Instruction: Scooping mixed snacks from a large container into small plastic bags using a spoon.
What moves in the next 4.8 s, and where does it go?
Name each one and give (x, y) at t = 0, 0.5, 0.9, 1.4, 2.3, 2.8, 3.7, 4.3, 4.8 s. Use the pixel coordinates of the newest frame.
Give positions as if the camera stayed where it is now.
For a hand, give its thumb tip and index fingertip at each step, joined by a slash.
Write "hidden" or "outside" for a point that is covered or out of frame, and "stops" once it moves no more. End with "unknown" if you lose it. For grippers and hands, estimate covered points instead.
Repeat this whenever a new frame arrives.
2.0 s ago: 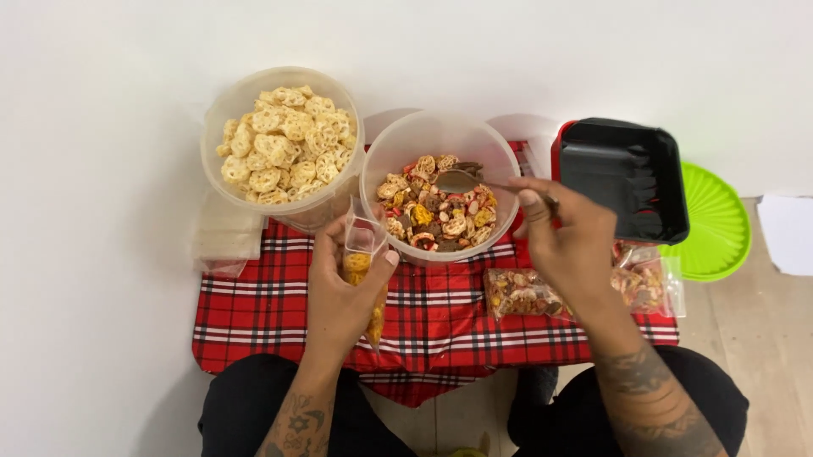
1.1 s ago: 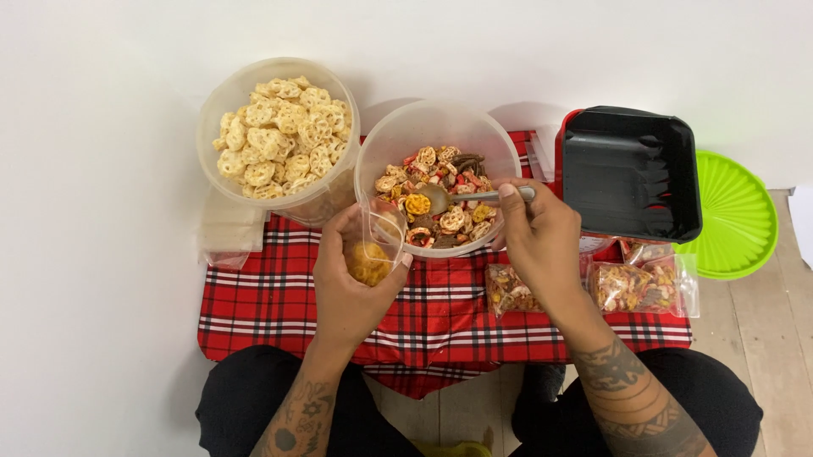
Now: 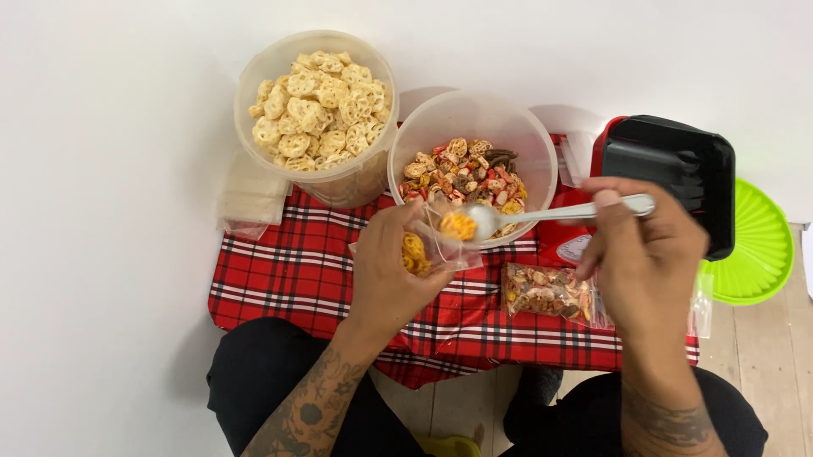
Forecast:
metal spoon: (553, 213) (505, 240) (508, 244) (511, 244) (489, 254) (537, 222) (501, 237) (532, 191) (490, 232)
small clear plastic bag of yellow snacks: (428, 246) (432, 253) (435, 253) (431, 251) (429, 252) (389, 238) (385, 245) (386, 246) (394, 244)
round yellow lattice snack piece: (457, 226) (432, 262) hidden hidden hidden hidden hidden hidden hidden
left hand: (454, 261)/(422, 203) (463, 269)/(428, 208) (457, 268)/(430, 209) (461, 264)/(432, 207) (460, 264)/(430, 206) (431, 241)/(382, 186) (421, 242)/(373, 193) (423, 246)/(377, 195) (428, 247)/(383, 196)
right hand: (607, 194)/(580, 191) (556, 248)/(542, 248) (568, 248)/(544, 255) (576, 264)/(530, 257) (525, 266)/(500, 262) (612, 256)/(575, 246) (522, 239)/(500, 242) (554, 196)/(540, 197) (517, 243)/(495, 242)

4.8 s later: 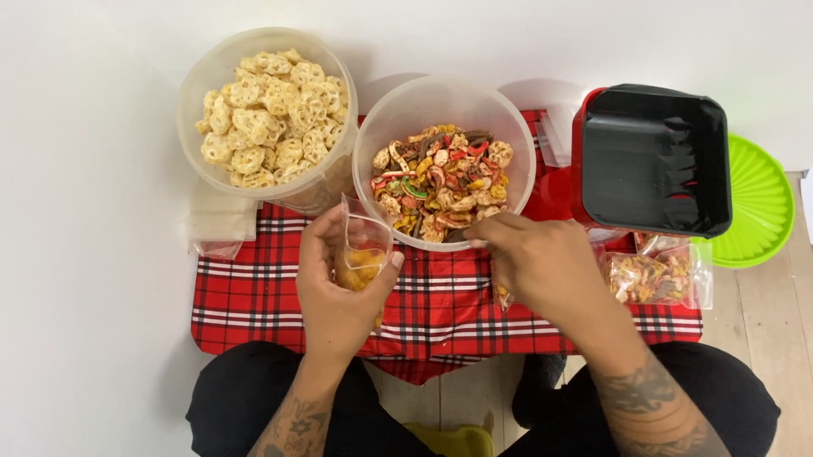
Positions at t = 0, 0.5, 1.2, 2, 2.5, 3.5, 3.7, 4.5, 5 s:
metal spoon: (467, 234) (477, 206) (502, 191) (501, 180) (483, 203) (461, 199) (444, 200) (463, 113) (420, 181)
small clear plastic bag of yellow snacks: (363, 260) (368, 262) (370, 263) (368, 263) (334, 251) (320, 265) (312, 269) (308, 275) (306, 268)
left hand: (401, 259)/(345, 209) (407, 263)/(353, 213) (409, 260)/(355, 210) (406, 264)/(353, 211) (369, 234)/(307, 190) (348, 242)/(296, 205) (339, 246)/(285, 208) stops
right hand: (498, 243)/(474, 243) (492, 209)/(477, 214) (512, 190)/(503, 195) (532, 192)/(517, 187) (513, 199)/(497, 199) (457, 192)/(456, 192) (435, 198)/(439, 196) (480, 71)/(480, 81) (420, 162)/(422, 166)

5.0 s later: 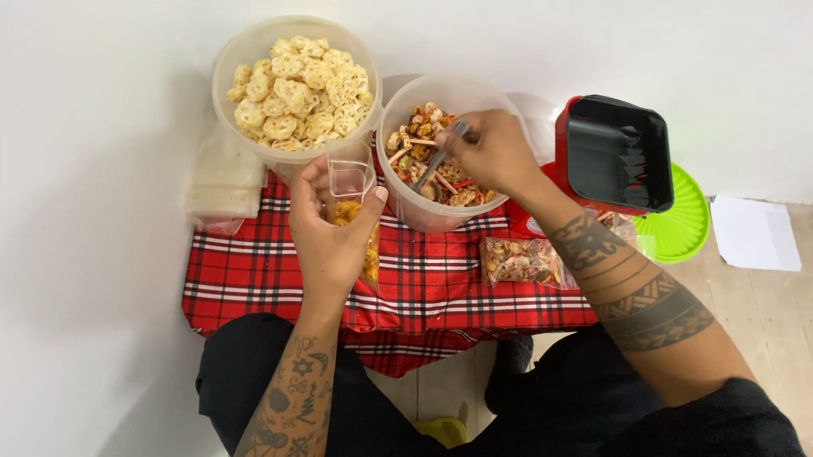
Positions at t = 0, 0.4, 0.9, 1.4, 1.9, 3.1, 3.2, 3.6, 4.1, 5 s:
metal spoon: (437, 159) (507, 95) (424, 157) (497, 106) (517, 94) hidden hidden (496, 104) hidden hidden
small clear plastic bag of yellow snacks: (351, 213) (356, 213) (361, 211) (360, 213) (368, 208) (377, 209) (375, 207) (370, 208) (374, 209) (368, 211)
left hand: (387, 194)/(332, 158) (385, 189)/(339, 157) (392, 188)/(346, 154) (388, 191)/(342, 156) (399, 189)/(353, 153) (422, 208)/(367, 152) (417, 206)/(364, 151) (404, 193)/(361, 153) (410, 202)/(361, 153) (408, 201)/(355, 154)
right hand: (440, 141)/(440, 146) (522, 70)/(520, 87) (423, 137)/(423, 152) (515, 78)/(511, 99) (540, 69)/(530, 86) (504, 121)/(499, 122) (497, 132)/(497, 131) (501, 83)/(490, 100) (497, 126)/(502, 129) (485, 130)/(491, 136)

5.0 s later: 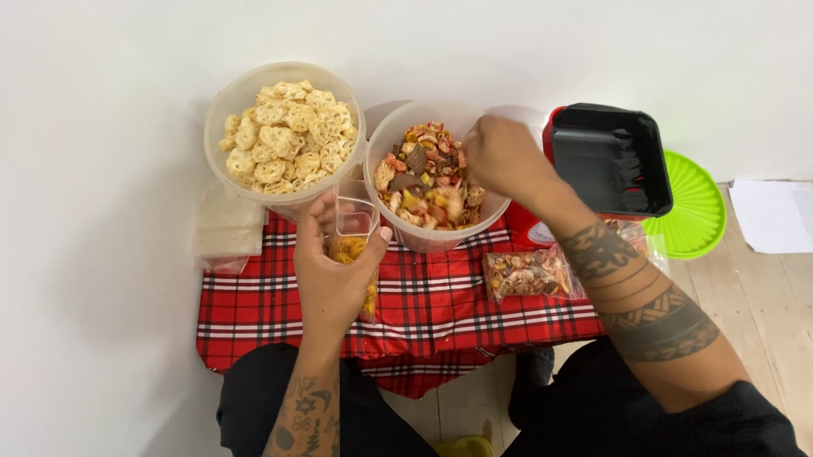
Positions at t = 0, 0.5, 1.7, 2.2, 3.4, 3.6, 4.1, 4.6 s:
metal spoon: hidden (488, 139) hidden hidden (492, 121) (487, 160) (499, 162) (495, 158)
small clear plastic bag of yellow snacks: (352, 248) (353, 248) (353, 249) (346, 251) (350, 252) (360, 251) (430, 256) (429, 280)
left hand: (390, 234)/(334, 193) (386, 231)/(339, 194) (391, 239)/(337, 193) (384, 241)/(328, 195) (381, 241)/(335, 201) (387, 239)/(343, 207) (451, 264)/(421, 204) (446, 289)/(429, 247)
right hand: (467, 148)/(476, 152) (504, 103)/(498, 111) (474, 156)/(477, 151) (478, 157)/(480, 163) (519, 112)/(511, 111) (515, 159)/(502, 158) (509, 169)/(500, 162) (516, 168)/(500, 160)

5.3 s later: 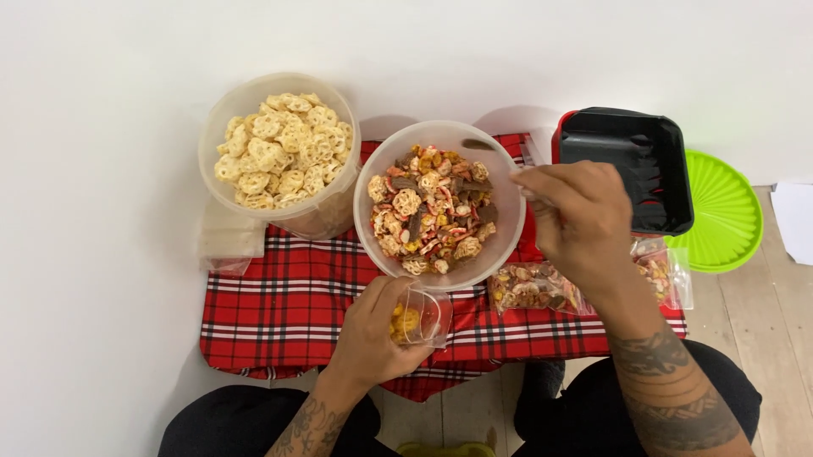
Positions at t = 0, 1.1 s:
metal spoon: (511, 185) (472, 186)
right hand: (533, 182)/(515, 177) (490, 198)/(486, 181)

